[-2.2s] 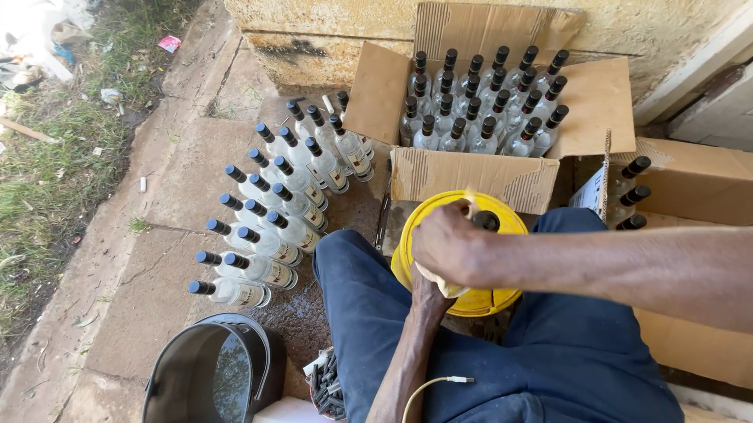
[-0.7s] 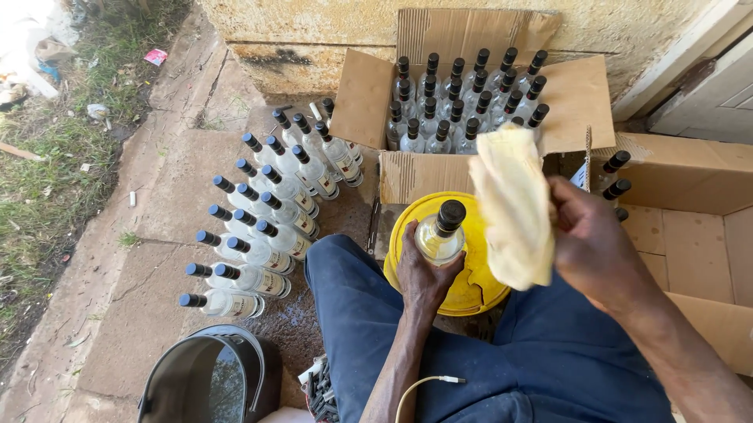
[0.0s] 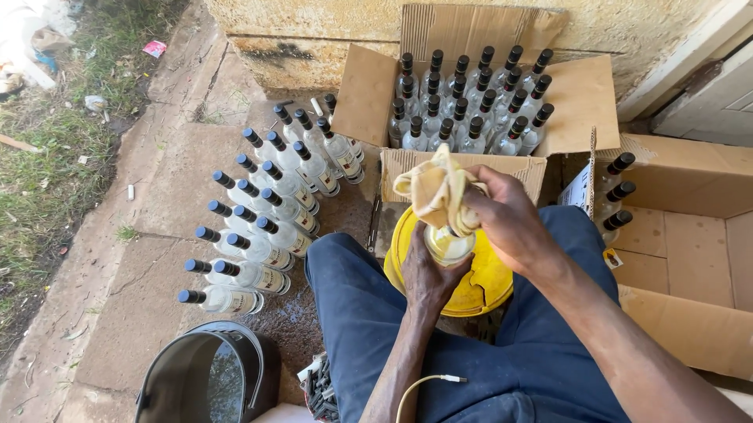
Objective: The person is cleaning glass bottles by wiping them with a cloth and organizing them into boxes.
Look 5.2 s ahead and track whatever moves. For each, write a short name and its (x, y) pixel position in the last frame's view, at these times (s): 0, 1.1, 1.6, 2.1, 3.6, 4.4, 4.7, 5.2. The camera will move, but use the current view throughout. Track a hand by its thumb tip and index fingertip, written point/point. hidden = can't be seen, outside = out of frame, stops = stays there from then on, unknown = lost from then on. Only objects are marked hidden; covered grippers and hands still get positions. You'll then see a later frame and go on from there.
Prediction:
clear glass bottle with black cap: (448, 241) (426, 261) (407, 277) (410, 289) (433, 269) (432, 275) (428, 268) (451, 258)
pale yellow cloth: (438, 188) (462, 257) (436, 254) (418, 248) (455, 220) (431, 254) (471, 231) (414, 274)
left hand: (475, 257)/(426, 219) (429, 241)/(423, 229) (375, 276)/(381, 263) (390, 282)/(375, 264) (419, 293)/(397, 264) (429, 303)/(400, 258) (383, 289)/(377, 271) (418, 300)/(392, 262)
right hand: (463, 201)/(451, 182) (477, 274)/(472, 235) (444, 241)/(455, 255) (416, 258)/(410, 247) (471, 221)/(478, 220) (446, 244)/(442, 232) (485, 228)/(491, 218) (416, 297)/(411, 275)

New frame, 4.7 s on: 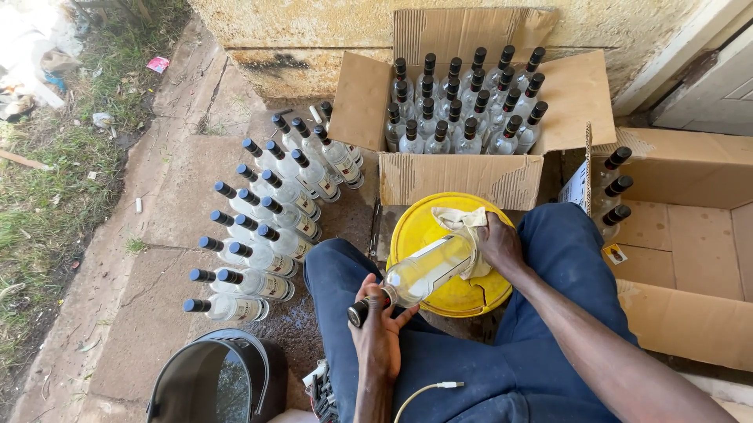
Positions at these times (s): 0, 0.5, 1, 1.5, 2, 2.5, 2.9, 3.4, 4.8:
clear glass bottle with black cap: (424, 270) (446, 259) (435, 276) (433, 272) (437, 264) (426, 270) (444, 256) (436, 270) (441, 267)
pale yellow cloth: (467, 233) (409, 277) (460, 232) (425, 260) (394, 269) (472, 234) (418, 267) (461, 229) (480, 283)
left hand: (379, 292)/(374, 275) (413, 303)/(388, 266) (420, 306)/(383, 268) (409, 308)/(395, 289) (416, 311)/(401, 286) (381, 293)/(389, 282) (403, 310)/(389, 277) (420, 321)/(400, 274) (423, 316)/(413, 285)
right hand: (481, 229)/(487, 219) (412, 300)/(406, 278) (469, 222)/(470, 219) (430, 285)/(428, 264) (420, 276)/(415, 252) (492, 228)/(494, 233) (406, 307)/(403, 284) (465, 226)/(476, 235) (464, 274)/(460, 276)

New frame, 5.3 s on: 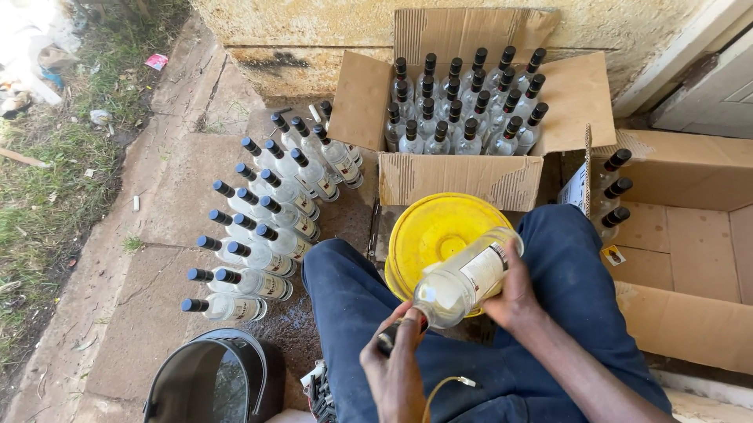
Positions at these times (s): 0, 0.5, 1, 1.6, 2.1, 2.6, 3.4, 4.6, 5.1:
clear glass bottle with black cap: (461, 282) (446, 286) (445, 275) (453, 260) (474, 243) (509, 253) outside (624, 245) (620, 248)
pale yellow cloth: (500, 286) (494, 246) (485, 234) (477, 237) stops
left hand: (412, 313)/(411, 305) (385, 323)/(383, 308) (409, 312)/(397, 294) (464, 257)/(430, 250) (415, 249)/(416, 253) (424, 273)/(425, 274) (422, 270)/(423, 271) (434, 268)/(430, 270) (440, 269)/(429, 273)
right hand: (512, 240)/(481, 241) (512, 240)/(497, 233) (487, 236)/(492, 212) (456, 296)/(448, 261) (489, 243)/(493, 215) (548, 235)/(558, 221) outside (640, 257)/(633, 254) (613, 245)/(617, 237)

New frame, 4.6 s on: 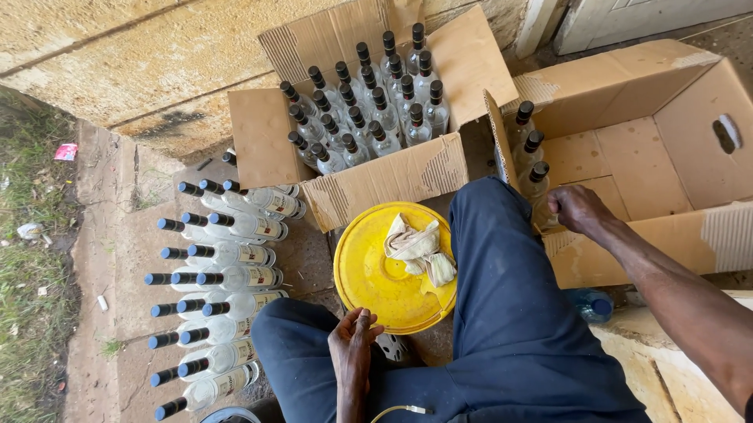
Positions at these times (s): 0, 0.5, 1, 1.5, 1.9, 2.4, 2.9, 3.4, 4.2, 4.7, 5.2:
pale yellow cloth: (419, 248) (419, 248) (419, 248) (419, 248) (419, 248) (419, 248) (419, 248) (419, 248) (415, 250) (416, 246) (435, 239)
clear glass bottle with black cap: (214, 389) (214, 389) (214, 389) (214, 389) (214, 389) (205, 387) (209, 381) (237, 385) (209, 331) (367, 282) (370, 273)
left hand: (365, 311)/(367, 309) (373, 308)/(368, 310) (370, 310)/(370, 306) (331, 316)/(330, 306) (206, 364)/(206, 362) (158, 405)/(138, 409) (171, 402)/(159, 391) (208, 403)/(204, 399) (124, 414)/(27, 398) (342, 292)/(321, 272) (366, 286)/(327, 266)
right hand: (568, 216)/(559, 216) (540, 211)/(542, 202) (516, 194)/(523, 179) (472, 238)/(477, 218) (472, 234)/(475, 214) (469, 226)/(471, 205) (472, 217)/(471, 198) (464, 224)/(469, 205) (428, 272)/(419, 240) (425, 253)/(424, 241) (437, 220)/(433, 217)

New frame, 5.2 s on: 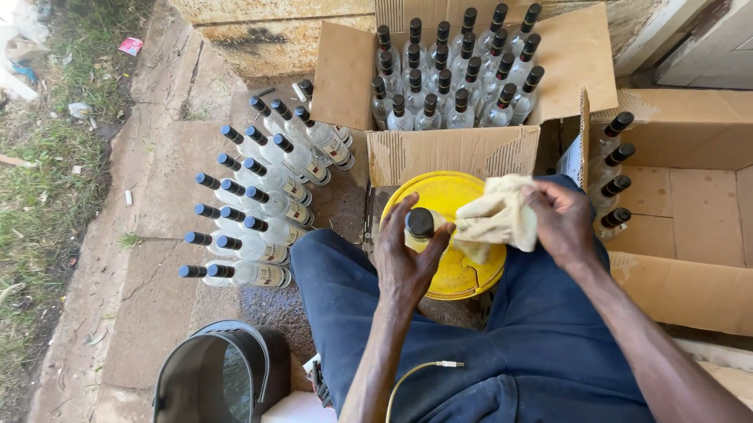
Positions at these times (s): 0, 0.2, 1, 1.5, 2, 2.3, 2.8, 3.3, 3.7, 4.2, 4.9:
pale yellow cloth: (500, 214) (544, 177) (409, 251) (408, 232) (404, 244) (412, 238) (421, 244) (575, 172) (451, 272) (417, 216) (469, 278)
clear glass bottle with black cap: (425, 229) (429, 239) (427, 246) (433, 237) (431, 241) (429, 244) (426, 250) (424, 247) (422, 243) (428, 248) (430, 248)
left hand: (450, 226)/(415, 196) (465, 248)/(414, 209) (418, 243)/(411, 215) (417, 258)/(404, 231) (421, 265)/(400, 235) (421, 269)/(397, 239) (452, 259)/(415, 218) (453, 263)/(415, 221) (450, 260)/(423, 224) (458, 265)/(428, 236) (455, 262)/(421, 225)
right hand: (525, 189)/(520, 185) (567, 147)/(563, 130) (407, 244)/(417, 197) (400, 227)/(413, 210) (394, 245)/(400, 228) (395, 233)/(419, 215) (431, 253)/(431, 227) (612, 183)/(646, 132) (471, 269)/(444, 219) (400, 183)/(390, 195) (463, 278)/(468, 250)

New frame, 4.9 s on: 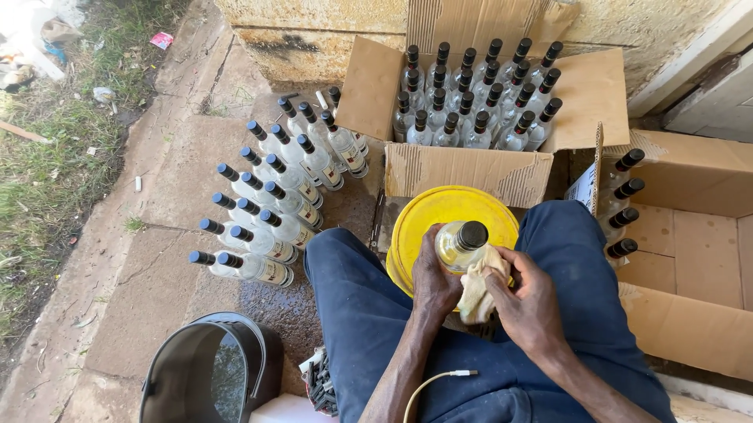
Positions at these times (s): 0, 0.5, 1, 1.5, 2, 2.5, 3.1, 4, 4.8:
pale yellow cloth: (482, 286) (447, 260) (450, 235) (460, 229) (474, 220) (497, 204) (463, 216) (408, 261) (410, 259)
clear glass bottle with black cap: (459, 246) (454, 239) (470, 246) (460, 247) (454, 246) (453, 248) (455, 255) (395, 289) (404, 270)
left hand: (475, 265)/(446, 226) (426, 233)/(448, 233) (454, 247)/(440, 225) (482, 267)/(444, 224) (482, 267)/(443, 224) (477, 262)/(451, 228) (480, 275)/(441, 235) (380, 281)/(373, 266) (364, 267)/(377, 262)
right hand: (485, 279)/(490, 254) (418, 296)/(397, 266) (404, 243)/(395, 232) (505, 373)/(475, 347) (600, 302)/(560, 275) (477, 229)/(481, 179) (474, 181)/(468, 195) (412, 270)/(399, 255) (415, 275)/(407, 253)

